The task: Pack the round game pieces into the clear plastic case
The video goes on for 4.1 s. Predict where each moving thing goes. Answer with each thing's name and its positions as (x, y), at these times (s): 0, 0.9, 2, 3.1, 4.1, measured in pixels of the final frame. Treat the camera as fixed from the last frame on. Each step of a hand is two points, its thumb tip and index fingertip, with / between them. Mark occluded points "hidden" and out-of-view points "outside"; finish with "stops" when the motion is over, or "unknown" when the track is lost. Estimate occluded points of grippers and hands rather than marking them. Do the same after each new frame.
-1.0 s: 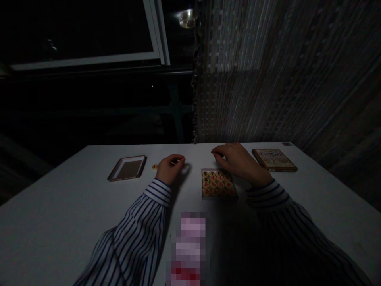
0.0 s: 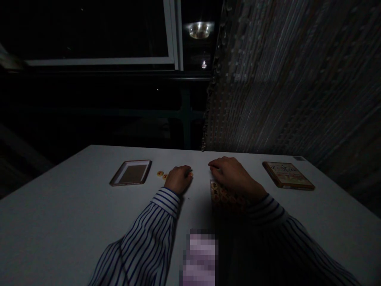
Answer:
round wooden game piece: (190, 172) (190, 174) (199, 175) (205, 192) (206, 187)
left hand: (193, 175)/(192, 169) (192, 174)/(192, 171) (200, 177)/(201, 170) (212, 195)/(202, 187) (208, 191)/(204, 187)
right hand: (212, 167)/(208, 166) (211, 173)/(208, 169) (216, 169)/(212, 165) (210, 189)/(206, 189) (211, 185)/(205, 183)

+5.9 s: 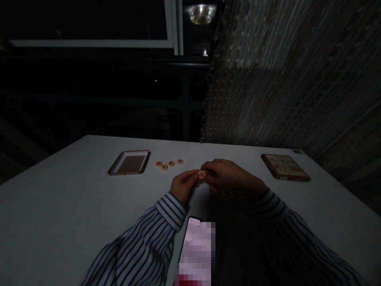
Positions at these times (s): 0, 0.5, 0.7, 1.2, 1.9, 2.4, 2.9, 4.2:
round wooden game piece: (202, 174) (203, 173) (204, 171) (213, 171) (214, 177) stops
right hand: (205, 176)/(202, 173) (205, 176)/(202, 173) (206, 174)/(204, 169) (215, 172)/(213, 168) (218, 178)/(216, 177) (218, 179)/(215, 179) (219, 179)/(214, 180) (219, 180)/(216, 182)

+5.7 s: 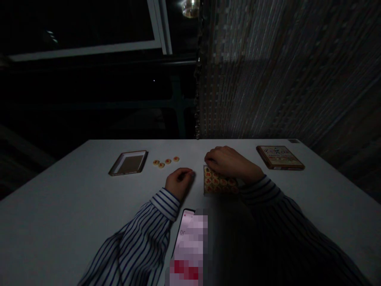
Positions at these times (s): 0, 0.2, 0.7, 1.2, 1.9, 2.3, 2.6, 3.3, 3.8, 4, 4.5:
round wooden game piece: (176, 159) (176, 159) (177, 159) (177, 158) (177, 158) (179, 154) (183, 150) (196, 152) stops
left hand: (193, 173)/(192, 172) (189, 167)/(189, 166) (181, 156)/(178, 151) (179, 159)/(177, 155) (178, 157)/(177, 154) (180, 153)/(180, 149) (183, 151)/(182, 145) (198, 154)/(197, 147) (200, 156)/(200, 149) stops
right hand: (208, 161)/(208, 163) (208, 159)/(207, 161) (208, 151)/(207, 152) (195, 151)/(195, 153) (198, 153)/(196, 152) (199, 152)/(198, 151) (201, 149)/(199, 148) (204, 149)/(199, 151) stops

